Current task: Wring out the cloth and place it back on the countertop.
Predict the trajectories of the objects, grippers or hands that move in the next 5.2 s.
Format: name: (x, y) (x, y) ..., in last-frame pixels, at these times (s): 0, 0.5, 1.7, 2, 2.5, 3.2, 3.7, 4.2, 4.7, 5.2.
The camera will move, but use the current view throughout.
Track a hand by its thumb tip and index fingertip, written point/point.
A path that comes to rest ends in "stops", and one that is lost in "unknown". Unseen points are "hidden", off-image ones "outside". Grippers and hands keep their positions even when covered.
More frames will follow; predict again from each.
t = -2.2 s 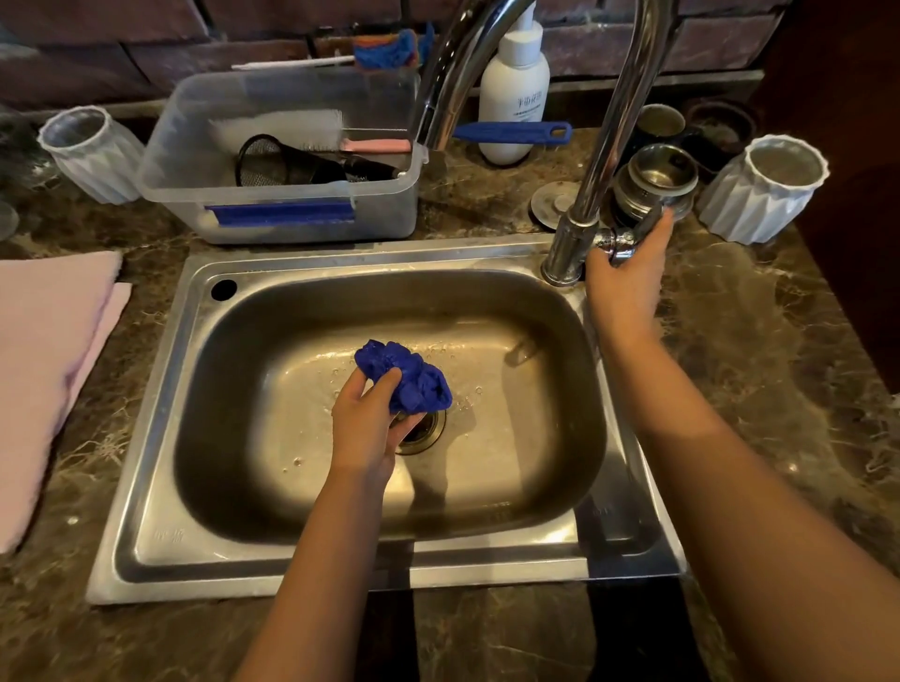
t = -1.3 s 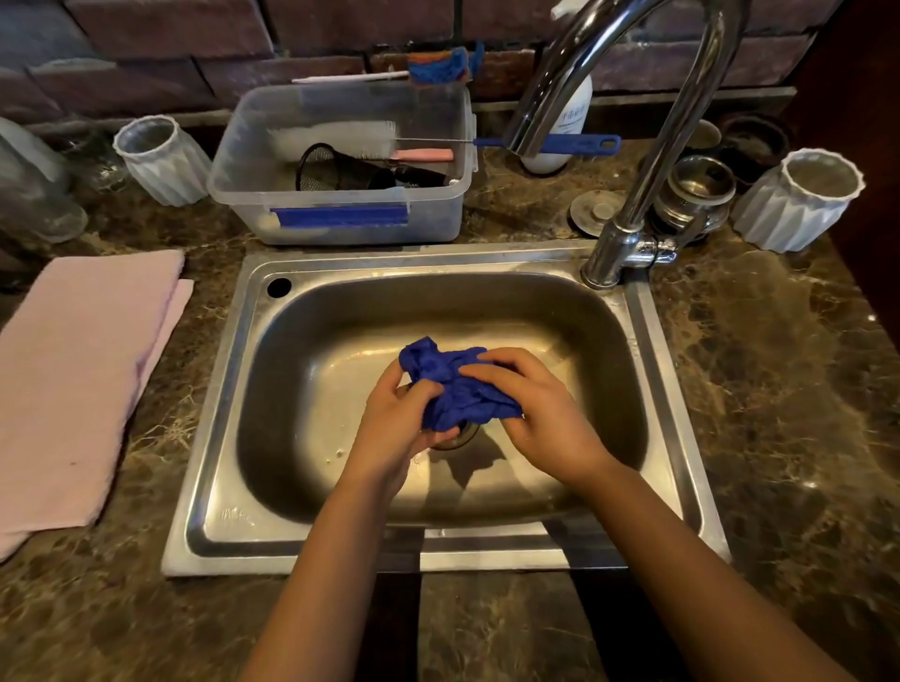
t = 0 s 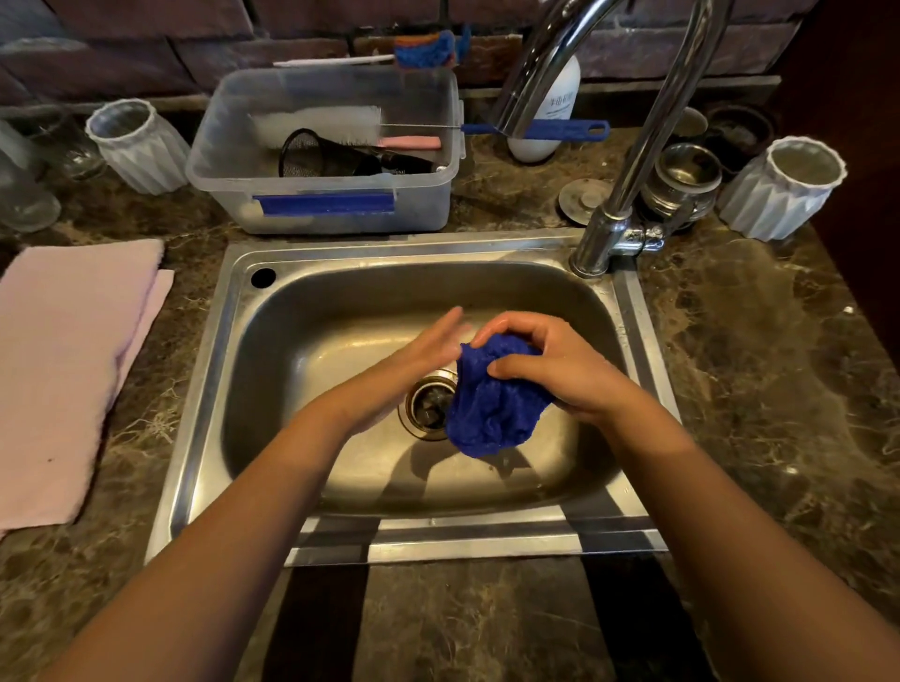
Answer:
blue cloth: (495, 395) (508, 397) (486, 377) (460, 375) (469, 400) (478, 347) (476, 399) (472, 360) (478, 373) (481, 379)
left hand: (466, 349)/(475, 311) (488, 413)/(517, 402) (458, 402)/(457, 384) (456, 403)/(447, 412) (511, 415)/(514, 436) (474, 354)/(469, 325) (478, 381)/(472, 360) (494, 376)/(459, 399) (518, 404)/(524, 407) (469, 383)/(469, 366)
right hand: (485, 368)/(474, 344) (504, 350)/(499, 332) (485, 362)/(478, 343) (489, 441)/(481, 347) (462, 356)/(442, 342) (473, 384)/(475, 367) (458, 445)/(468, 427) (486, 370)/(483, 343) (460, 327)/(456, 313) (488, 404)/(486, 387)

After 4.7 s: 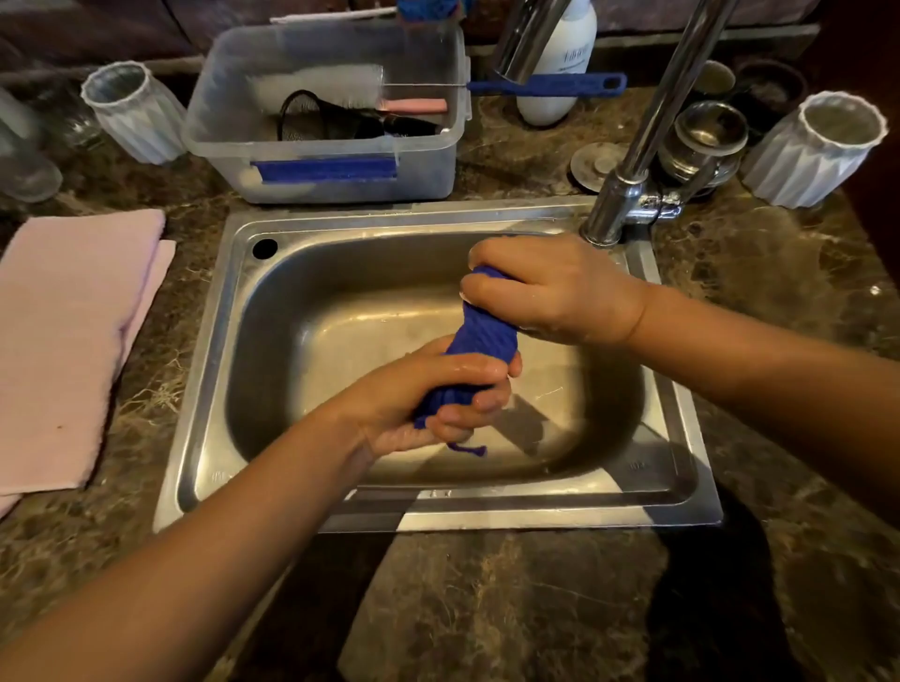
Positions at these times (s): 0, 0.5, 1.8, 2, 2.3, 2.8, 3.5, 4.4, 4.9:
blue cloth: (478, 342) (484, 351) (468, 385) (469, 390) (456, 376) (523, 405) (554, 426) (588, 434) (656, 403)
left hand: (518, 373)/(525, 377) (472, 355)/(471, 337) (473, 344)/(458, 348) (465, 357)/(449, 358) (463, 392)/(430, 372) (486, 404)/(510, 414) (514, 405)/(531, 407) (564, 394)/(597, 388) (565, 440)/(543, 407)
right hand: (460, 295)/(456, 280) (491, 377)/(489, 360) (441, 430)/(444, 426) (462, 444)/(460, 438) (479, 363)/(474, 370) (538, 378)/(537, 343) (579, 385)/(567, 375) (592, 436)/(589, 417) (681, 407)/(671, 384)

